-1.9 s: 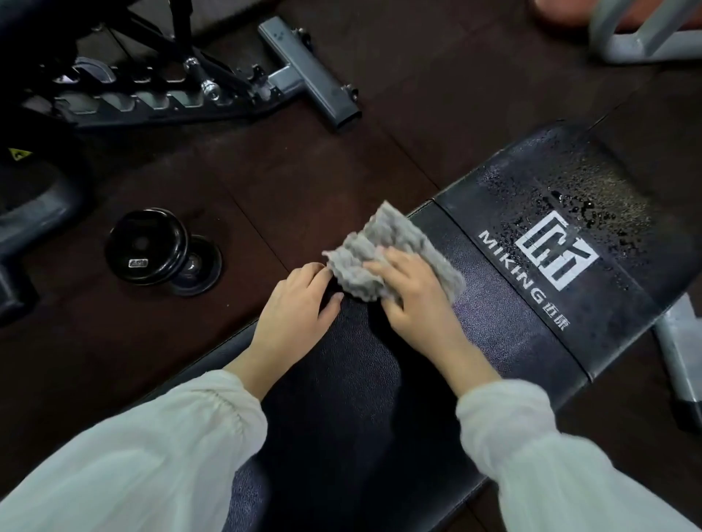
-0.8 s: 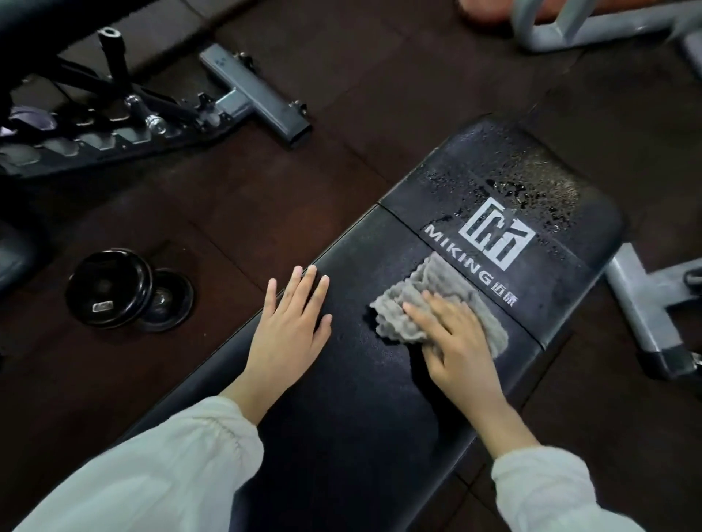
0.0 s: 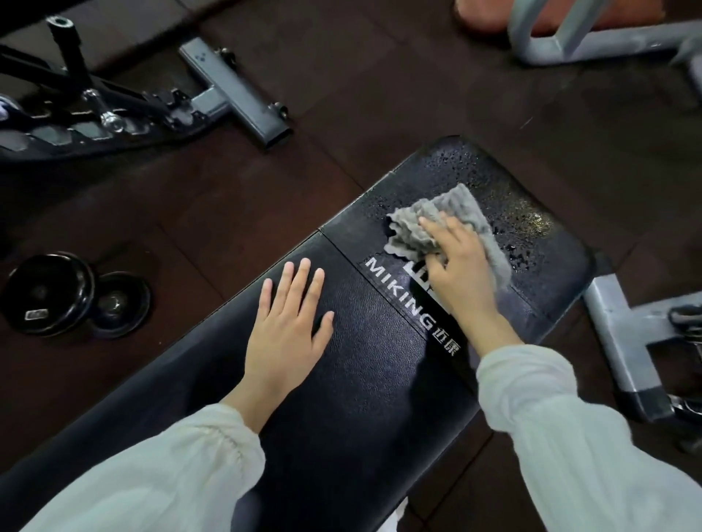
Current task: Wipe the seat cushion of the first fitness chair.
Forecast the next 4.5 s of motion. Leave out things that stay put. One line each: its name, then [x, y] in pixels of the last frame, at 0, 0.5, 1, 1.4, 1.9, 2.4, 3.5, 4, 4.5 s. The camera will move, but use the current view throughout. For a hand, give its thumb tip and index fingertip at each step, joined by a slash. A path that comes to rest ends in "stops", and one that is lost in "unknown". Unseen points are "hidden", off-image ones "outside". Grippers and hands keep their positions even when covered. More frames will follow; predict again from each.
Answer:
gray cleaning cloth: [448, 233] [422, 212] [423, 202] [407, 227] [399, 216] [407, 214] [465, 191] [460, 174] [480, 168]
left hand: [326, 309]/[312, 272] [326, 309]/[311, 271] [329, 295]/[313, 267] [336, 289]/[317, 258] [336, 288]/[318, 254] [338, 277]/[324, 249] [373, 240]/[360, 214] [372, 240]/[360, 215] [427, 208]/[413, 183]
right hand: [433, 252]/[425, 214] [413, 233]/[398, 201] [414, 222]/[395, 190] [410, 261]/[382, 235] [402, 246]/[377, 222] [411, 250]/[383, 223] [461, 221]/[442, 197] [464, 200]/[437, 185] [472, 196]/[452, 172]

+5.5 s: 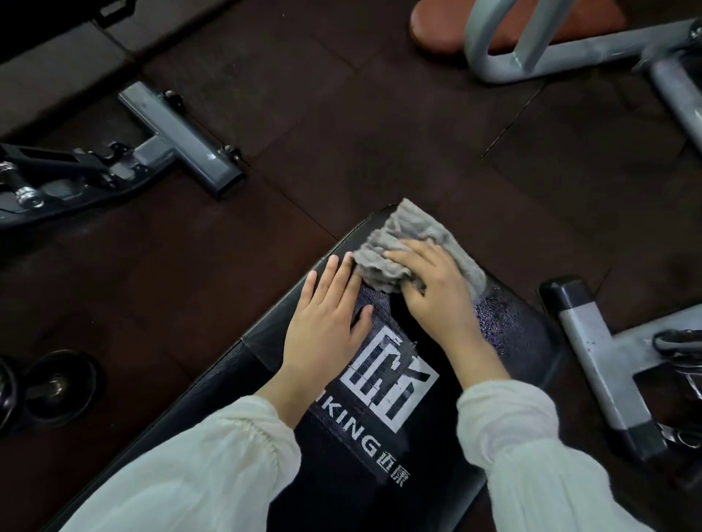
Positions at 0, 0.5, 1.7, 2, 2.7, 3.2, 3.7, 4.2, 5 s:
gray cleaning cloth: [418, 249] [433, 282] [524, 326] [492, 304] [500, 399] [528, 330] [512, 364] [480, 480] [493, 407]
left hand: [366, 301]/[351, 266] [366, 301]/[347, 256] [401, 307]/[393, 271] [400, 309]/[393, 273] [428, 324]/[409, 286] [428, 325]/[409, 285] [415, 366]/[403, 322] [408, 391]/[398, 349] [410, 395]/[401, 351]
right hand: [407, 279]/[388, 254] [429, 315]/[406, 289] [510, 331]/[513, 297] [476, 328]/[465, 295] [491, 434]/[471, 391] [521, 358]/[501, 320] [509, 404]/[477, 362] [479, 520]/[449, 478] [485, 445]/[453, 402]

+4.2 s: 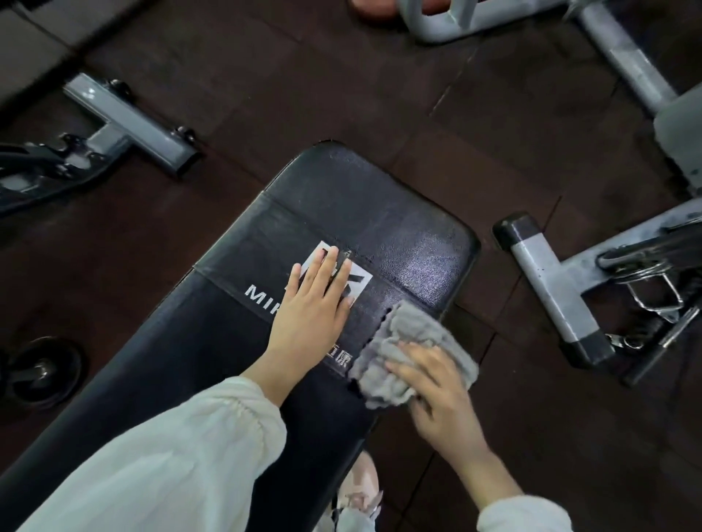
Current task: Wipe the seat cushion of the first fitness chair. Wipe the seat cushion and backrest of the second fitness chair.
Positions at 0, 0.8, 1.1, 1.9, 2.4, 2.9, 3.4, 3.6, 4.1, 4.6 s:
gray cleaning cloth: [412, 355] [418, 294] [446, 234] [390, 340] [274, 336] [224, 364] outside hidden hidden hidden
left hand: [347, 295]/[339, 266] [347, 296]/[340, 265] [346, 296]/[339, 266] [226, 348]/[212, 319] [167, 396]/[159, 373] [73, 471]/[71, 410] outside unknown
right hand: [414, 388]/[385, 356] [413, 325]/[386, 298] [428, 245]/[424, 219] [384, 370]/[365, 334] [281, 367]/[247, 340] [218, 391]/[195, 345] outside unknown

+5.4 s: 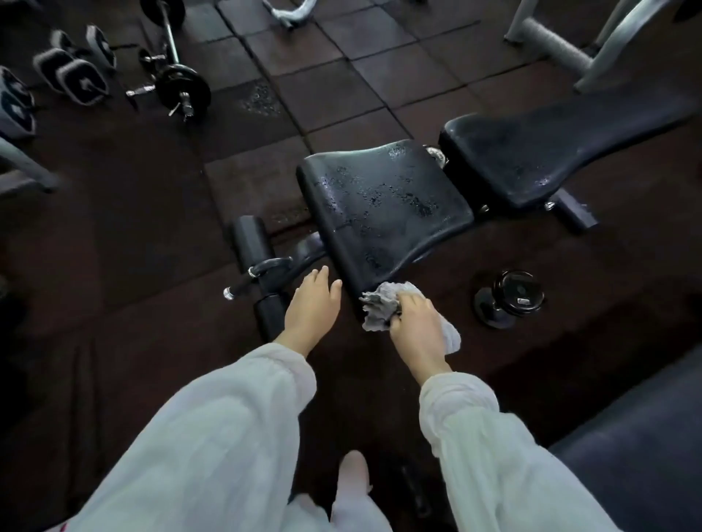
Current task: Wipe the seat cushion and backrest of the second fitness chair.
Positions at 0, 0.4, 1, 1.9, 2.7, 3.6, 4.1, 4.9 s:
gray cleaning cloth: [408, 314] [387, 260] [380, 265] [369, 236] [361, 227] [352, 213] [344, 206] [338, 184]
left hand: [337, 278]/[323, 263] [338, 230]/[328, 220] [342, 241]/[325, 236] [334, 249]/[326, 236] [304, 221]/[321, 221] [313, 223]/[315, 216] [298, 213]/[308, 214] [305, 204]/[301, 196]
right hand: [401, 315]/[397, 299] [378, 267]/[381, 249] [363, 277]/[358, 264] [351, 248]/[346, 235] [346, 239]/[341, 226] [337, 228]/[330, 219] [328, 217]/[322, 216] [320, 192]/[323, 177]

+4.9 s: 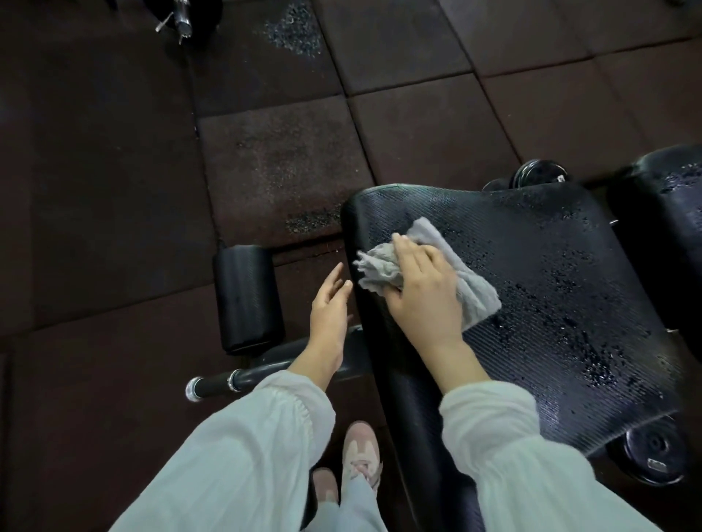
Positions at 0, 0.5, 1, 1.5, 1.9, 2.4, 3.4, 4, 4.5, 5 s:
gray cleaning cloth: [428, 272] [423, 232] [428, 223] [425, 205] [431, 209] [464, 207] [516, 218] [529, 214] [513, 213] [533, 216]
left hand: [351, 284]/[345, 260] [361, 267]/[351, 246] [355, 249]/[344, 227] [354, 235]/[343, 212] [352, 232]/[343, 212] [377, 212]/[364, 184] [411, 221]/[402, 199] [449, 232]/[441, 207] [448, 232]/[438, 208] [472, 224]/[458, 209]
right hand: [388, 282]/[397, 244] [390, 247]/[389, 217] [395, 235]/[395, 205] [388, 219]/[388, 191] [395, 217]/[393, 194] [428, 204]/[429, 180] [478, 217]/[481, 194] [489, 218]/[487, 196] [473, 230]/[482, 196] [498, 228]/[498, 209]

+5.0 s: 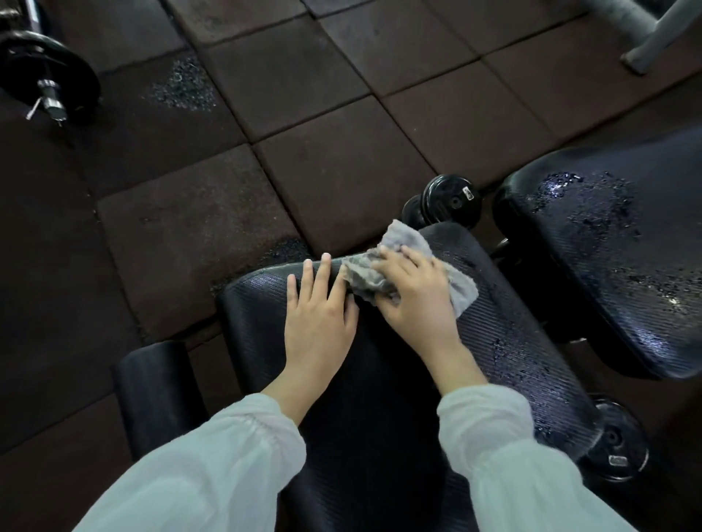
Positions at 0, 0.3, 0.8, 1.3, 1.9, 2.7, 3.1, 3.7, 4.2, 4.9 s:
gray cleaning cloth: [409, 272] [474, 258] [503, 275] [501, 280] [522, 298] [514, 353] [526, 335] [581, 415] [588, 437] [594, 419]
left hand: [348, 296]/[339, 276] [370, 291]/[355, 267] [377, 292]/[364, 266] [376, 293]/[363, 266] [415, 294]/[404, 265] [414, 301]/[405, 271] [417, 302]/[406, 269] [500, 348]/[491, 317] [500, 345]/[493, 317] [488, 339]/[483, 308]
right hand: [377, 294]/[376, 270] [449, 257]/[445, 242] [483, 267]/[479, 246] [477, 275]/[474, 258] [492, 293]/[493, 274] [482, 365]/[485, 330] [495, 341]/[489, 312] [550, 418]/[557, 382] [561, 441]/[565, 407] [562, 413]/[569, 382]

